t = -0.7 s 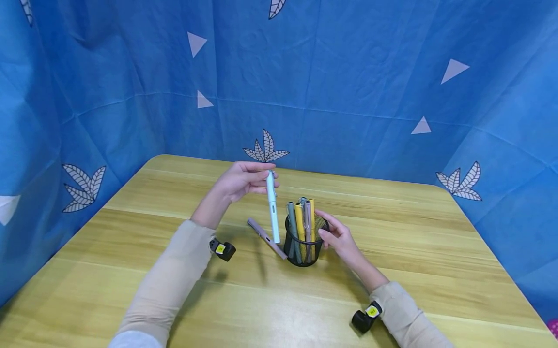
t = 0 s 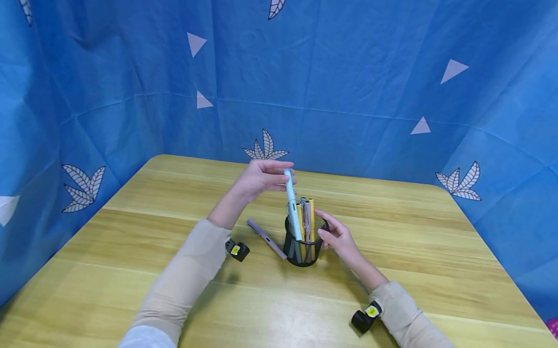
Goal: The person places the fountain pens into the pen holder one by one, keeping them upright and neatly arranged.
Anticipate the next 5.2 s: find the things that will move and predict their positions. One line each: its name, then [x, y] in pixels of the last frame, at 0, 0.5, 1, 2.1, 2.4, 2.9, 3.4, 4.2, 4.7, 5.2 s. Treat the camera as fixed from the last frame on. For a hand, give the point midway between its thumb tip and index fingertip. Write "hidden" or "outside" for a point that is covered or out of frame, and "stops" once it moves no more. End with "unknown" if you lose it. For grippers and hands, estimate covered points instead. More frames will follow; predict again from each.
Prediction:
light blue fountain pen: [293, 205] [305, 209] [312, 215] [313, 227] stops
left hand: [293, 171] [309, 177] [316, 185] [319, 199] [318, 193] [312, 189] [302, 188] [287, 191] [279, 195] [275, 200]

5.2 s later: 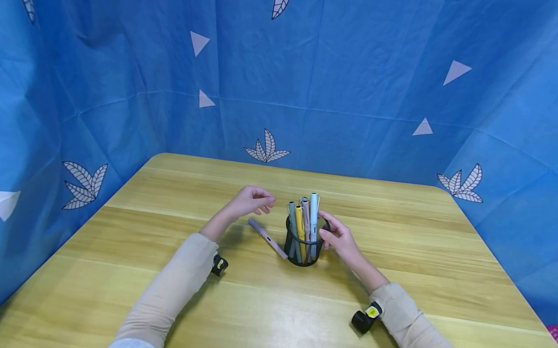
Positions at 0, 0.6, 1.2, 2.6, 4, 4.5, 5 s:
pale pink fountain pen: [268, 238] [268, 238] [268, 238] [267, 238] [265, 236] [268, 231] [270, 224]
left hand: [276, 199] [273, 210] [266, 217] [258, 223] [256, 223] [259, 214] [267, 201]

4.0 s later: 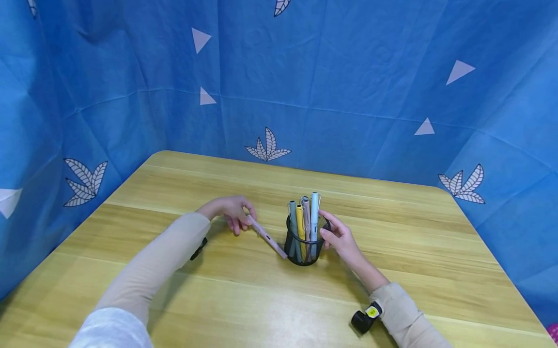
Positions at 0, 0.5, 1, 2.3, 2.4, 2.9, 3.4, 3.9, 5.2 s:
pale pink fountain pen: [266, 235] [268, 230] [271, 223] [271, 207] [272, 207] [279, 201] [292, 198] [306, 202] [313, 228]
left hand: [256, 222] [259, 213] [268, 200] [277, 178] [278, 179] [284, 170] [297, 165] [311, 170] [319, 207]

